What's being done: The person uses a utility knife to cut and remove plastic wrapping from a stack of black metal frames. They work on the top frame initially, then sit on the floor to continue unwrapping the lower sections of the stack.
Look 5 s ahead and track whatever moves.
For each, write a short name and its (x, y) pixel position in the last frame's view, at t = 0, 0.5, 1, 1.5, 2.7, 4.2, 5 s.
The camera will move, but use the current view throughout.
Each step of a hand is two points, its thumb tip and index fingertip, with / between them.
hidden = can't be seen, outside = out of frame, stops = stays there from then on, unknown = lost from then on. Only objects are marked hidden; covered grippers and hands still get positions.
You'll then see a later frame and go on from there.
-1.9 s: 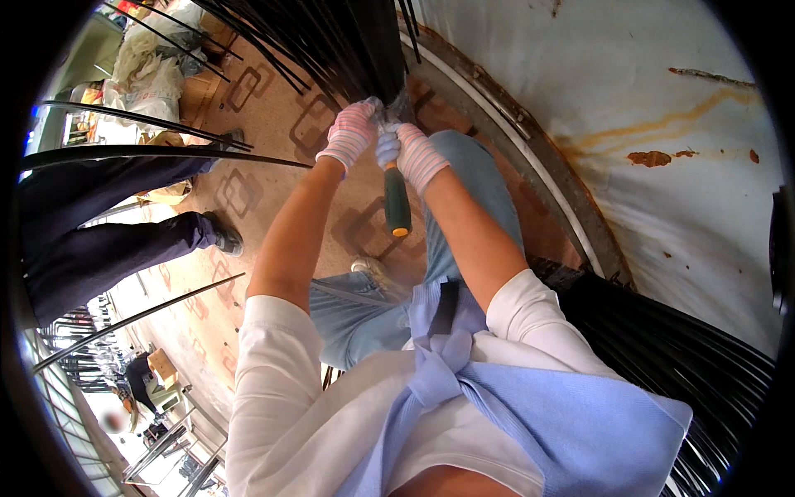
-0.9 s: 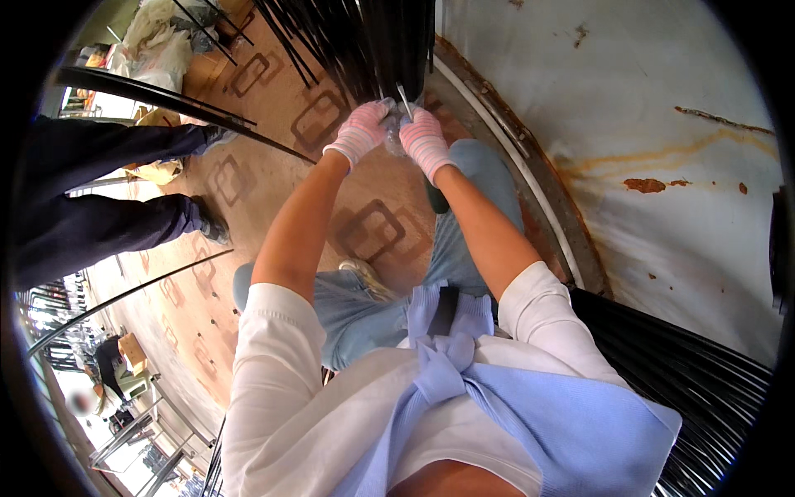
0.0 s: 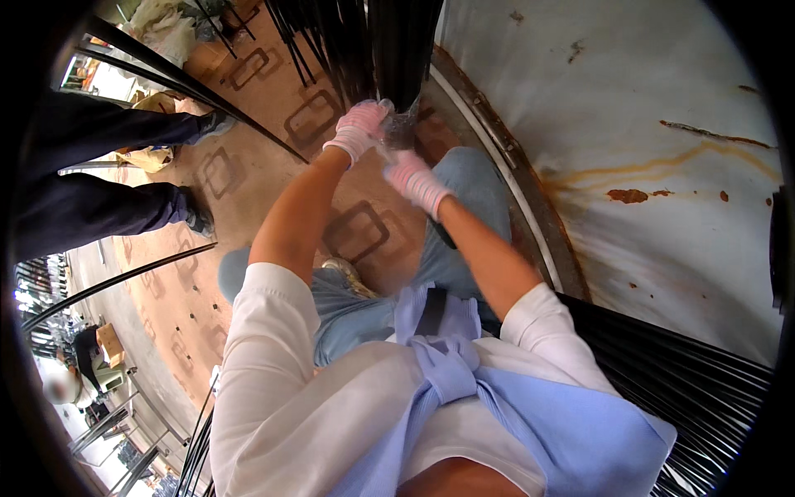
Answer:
green-handled utility knife: (437, 224) (423, 192) (420, 175) (407, 216) (392, 187) (422, 205) (434, 198)
right hand: (385, 166)/(392, 161) (398, 128)/(404, 120) (408, 114)/(414, 116) (401, 144)/(395, 146) (392, 127)/(401, 134) (400, 131)/(397, 141) (395, 132)/(404, 119)

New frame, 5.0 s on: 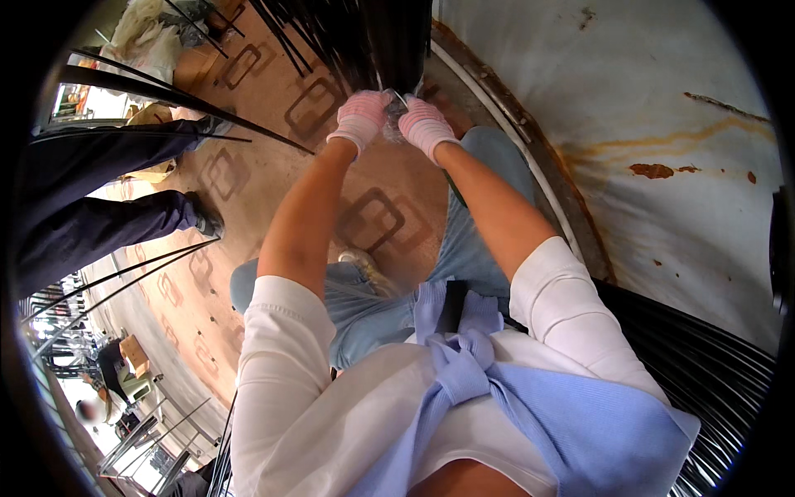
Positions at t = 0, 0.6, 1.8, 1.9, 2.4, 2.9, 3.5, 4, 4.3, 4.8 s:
green-handled utility knife: (447, 180) (455, 194) (454, 110) (453, 110) (455, 95) (454, 128) (516, 160) (532, 169) (498, 161) (487, 143)
clear plastic wrapping: (394, 118) (390, 120) (399, 123) (399, 123) (399, 123) (408, 117) (425, 111) (398, 92) (398, 92) (401, 115)
left hand: (379, 112)/(381, 102) (320, 121)/(322, 109) (379, 62)/(379, 62) (381, 53)/(382, 53) (366, 48)/(370, 46) (424, 63)/(387, 40) (414, 69)/(372, 49) (395, 109)/(422, 104) (396, 100)/(440, 91) (412, 106)/(408, 112)
right hand: (399, 114)/(407, 100) (404, 142)/(405, 140) (432, 59)/(435, 63) (431, 56)/(434, 61) (412, 44)/(412, 52) (418, 71)/(423, 78) (500, 138)/(504, 139) (508, 102)/(521, 121) (451, 90)/(453, 95) (440, 91)/(455, 87)

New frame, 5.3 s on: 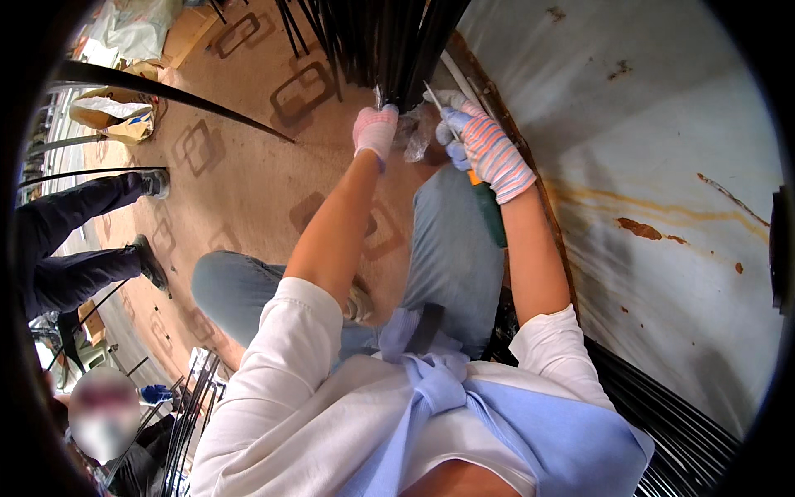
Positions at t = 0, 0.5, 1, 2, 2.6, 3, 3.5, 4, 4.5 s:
green-handled utility knife: (479, 191) (411, 204) (405, 199) (406, 182) (417, 214) (480, 148) hidden hidden hidden
clear plastic wrapping: (410, 129) (398, 126) (395, 124) (390, 123) (401, 124) stops
left hand: (391, 108)/(377, 117) (378, 109)/(381, 116) (384, 111)/(387, 117) (381, 114)/(384, 116) (360, 143)/(394, 123) (80, 218)/(199, 72) unknown
right hand: (446, 106)/(432, 106) (399, 141)/(397, 146) (394, 138)/(392, 142) (386, 145)/(391, 141) (415, 135)/(410, 136) (431, 101)/(420, 113) unknown

